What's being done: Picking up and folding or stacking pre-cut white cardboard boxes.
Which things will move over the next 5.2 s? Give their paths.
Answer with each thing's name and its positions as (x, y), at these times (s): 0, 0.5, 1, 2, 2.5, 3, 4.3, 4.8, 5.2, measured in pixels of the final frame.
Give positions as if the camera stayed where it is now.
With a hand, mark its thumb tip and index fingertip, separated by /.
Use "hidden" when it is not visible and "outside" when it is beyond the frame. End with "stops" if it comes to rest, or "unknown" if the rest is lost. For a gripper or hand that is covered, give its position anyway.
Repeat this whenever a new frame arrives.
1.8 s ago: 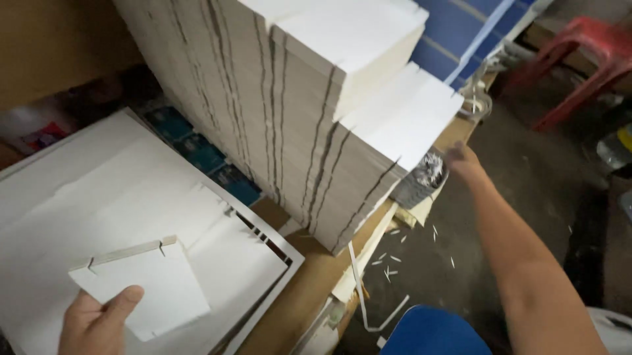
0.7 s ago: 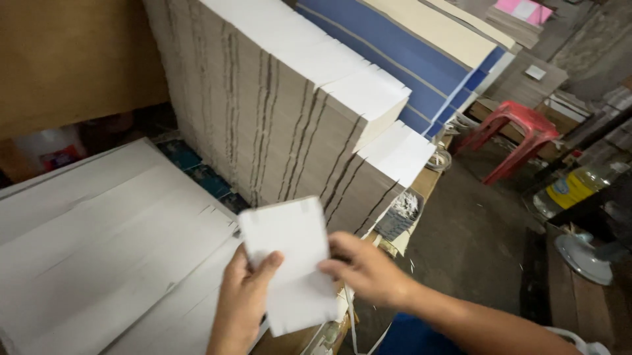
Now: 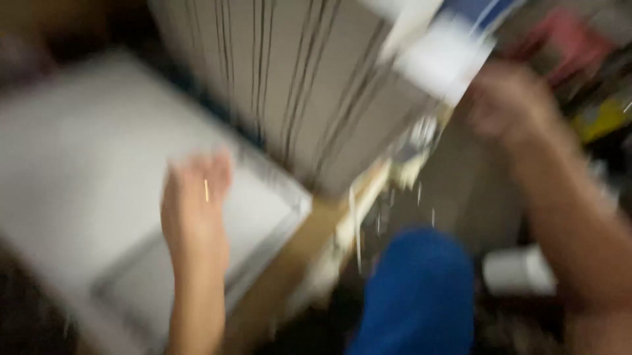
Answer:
bundle of white slotted cardboard pieces: (444, 59) (444, 42) (444, 42) (430, 35) (444, 34) hidden hidden hidden hidden
large die-cut white cardboard sheets: (114, 173) (114, 173) (114, 173) (114, 173) (114, 173) (116, 171) (138, 158) (148, 150) (151, 140)
left hand: (173, 168)/(205, 164) (171, 161)/(200, 157) (179, 164)/(207, 162) (449, 86)/(377, 44) (483, 91)/(413, 35) (44, 251)/(33, 270) (195, 180)/(226, 177) (200, 177)/(212, 160) (198, 178)/(204, 165)
right hand: (472, 75)/(466, 78) (464, 93)/(502, 56) (471, 71)/(488, 48) (449, 22)/(444, 22) (447, 49)/(444, 47) (279, 239)/(268, 217) (229, 112)/(237, 130) (215, 116)/(231, 139) (232, 120)/(229, 138)

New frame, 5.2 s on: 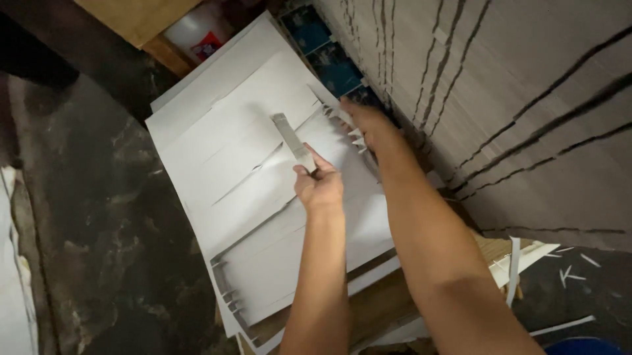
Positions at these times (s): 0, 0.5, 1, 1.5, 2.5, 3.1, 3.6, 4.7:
bundle of white slotted cardboard pieces: (294, 141) (290, 146) (284, 153) (330, 108) (220, 202) (253, 215) (260, 216) (256, 225)
large die-cut white cardboard sheets: (252, 133) (233, 133) (225, 144) stops
left hand: (300, 165)/(307, 150) (288, 167)/(303, 159) (265, 189)/(251, 171) (259, 194)/(243, 175) (202, 222)/(192, 210) (243, 226)/(233, 211) (264, 228)/(243, 210) (261, 223)/(255, 208)
right hand: (341, 97)/(340, 115) (328, 98)/(318, 105) (277, 162)/(290, 160) (288, 116)/(306, 124) (280, 284)/(301, 273) (262, 219)/(259, 194) (272, 222)/(270, 194) (263, 191)/(255, 196)

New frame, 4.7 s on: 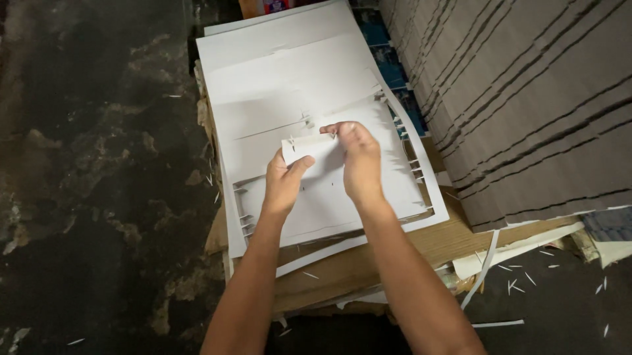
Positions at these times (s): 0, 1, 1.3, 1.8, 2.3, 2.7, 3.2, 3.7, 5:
bundle of white slotted cardboard pieces: (312, 155) (314, 173) (326, 187) (326, 189) (344, 163) (339, 154) (343, 151) (367, 145) outside
left hand: (311, 158)/(308, 145) (313, 159)/(307, 146) (325, 175)/(319, 168) (327, 180)/(316, 175) (342, 159)/(335, 143) (343, 144)/(339, 133) (345, 142)/(342, 128) (363, 129)/(363, 110) (413, 111)/(428, 107)
right hand: (346, 123)/(331, 127) (381, 109)/(378, 120) (364, 123)/(353, 125) (329, 140)/(336, 153) (398, 123)/(396, 123) (585, 233)/(571, 238) outside outside outside

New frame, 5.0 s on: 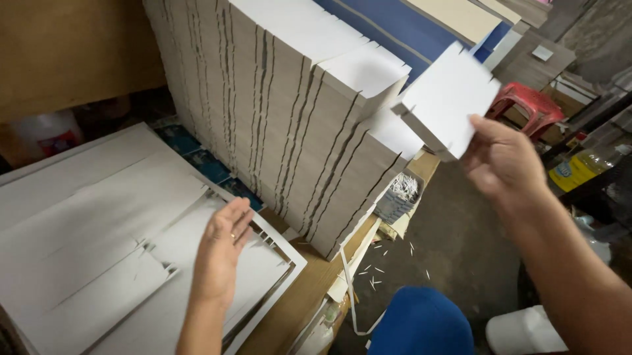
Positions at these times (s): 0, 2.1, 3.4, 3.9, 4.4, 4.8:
bundle of white slotted cardboard pieces: (109, 301) (109, 301) (91, 311) (39, 323) (112, 291) (165, 235)
large die-cut white cardboard sheets: (89, 227) (89, 227) (105, 221) (92, 213) (97, 218) (101, 212)
left hand: (219, 213)/(237, 197) (184, 235)/(163, 206) (29, 315)/(52, 326) (11, 331)/(48, 326) (19, 325)/(61, 317) (24, 316)/(67, 317)

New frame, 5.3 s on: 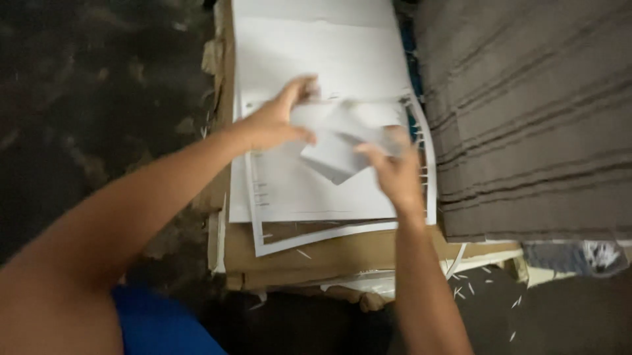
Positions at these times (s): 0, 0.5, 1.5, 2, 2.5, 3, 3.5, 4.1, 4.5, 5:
bundle of white slotted cardboard pieces: (346, 146) (340, 144) (334, 142) (314, 140) (280, 168) (338, 174) (400, 186) (407, 195) (375, 202) (290, 207)
left hand: (315, 132)/(304, 88) (326, 154)/(321, 126) (330, 134)/(324, 119) (319, 139)/(315, 132) (292, 157)/(290, 146) (346, 164)/(337, 153) (402, 176)/(389, 169) (402, 186)/(390, 173) (375, 197)/(367, 183) (296, 199)/(297, 184)
right hand: (361, 146)/(370, 135) (327, 161)/(339, 147) (387, 123)/(375, 121) (395, 140)/(389, 150) (610, 278)/(590, 273) (574, 280)/(559, 266) (453, 177)/(437, 163) (453, 170)/(441, 181) (476, 158)/(463, 170) (589, 270)/(577, 267)

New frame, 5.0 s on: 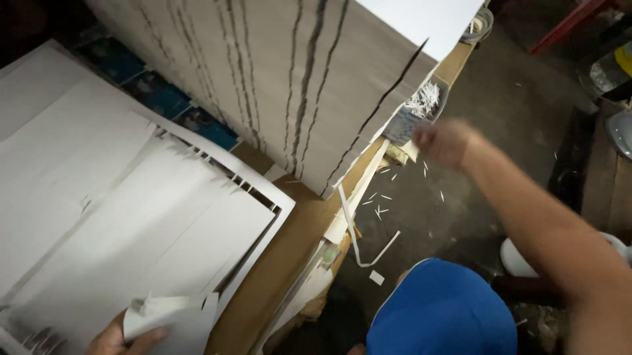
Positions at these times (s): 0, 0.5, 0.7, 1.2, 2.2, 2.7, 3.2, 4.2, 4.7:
bundle of white slotted cardboard pieces: (176, 323) (177, 325) (201, 297) (176, 299) (216, 294) (220, 300) (219, 328) (497, 44) outside
left hand: (162, 324)/(157, 304) (165, 326)/(158, 306) (186, 301)/(178, 271) (188, 292)/(174, 288) (205, 308)/(198, 290) (196, 318)/(197, 303) (190, 345)/(190, 325) outside (469, 111)/(359, 22)
right hand: (421, 129)/(415, 133) (437, 88)/(437, 93) (393, 174)/(391, 174) (163, 291)/(162, 263) (194, 220)/(202, 237) (358, 190)/(354, 198) (453, 107)/(445, 107) (512, 91)/(481, 80) outside/(461, 24)

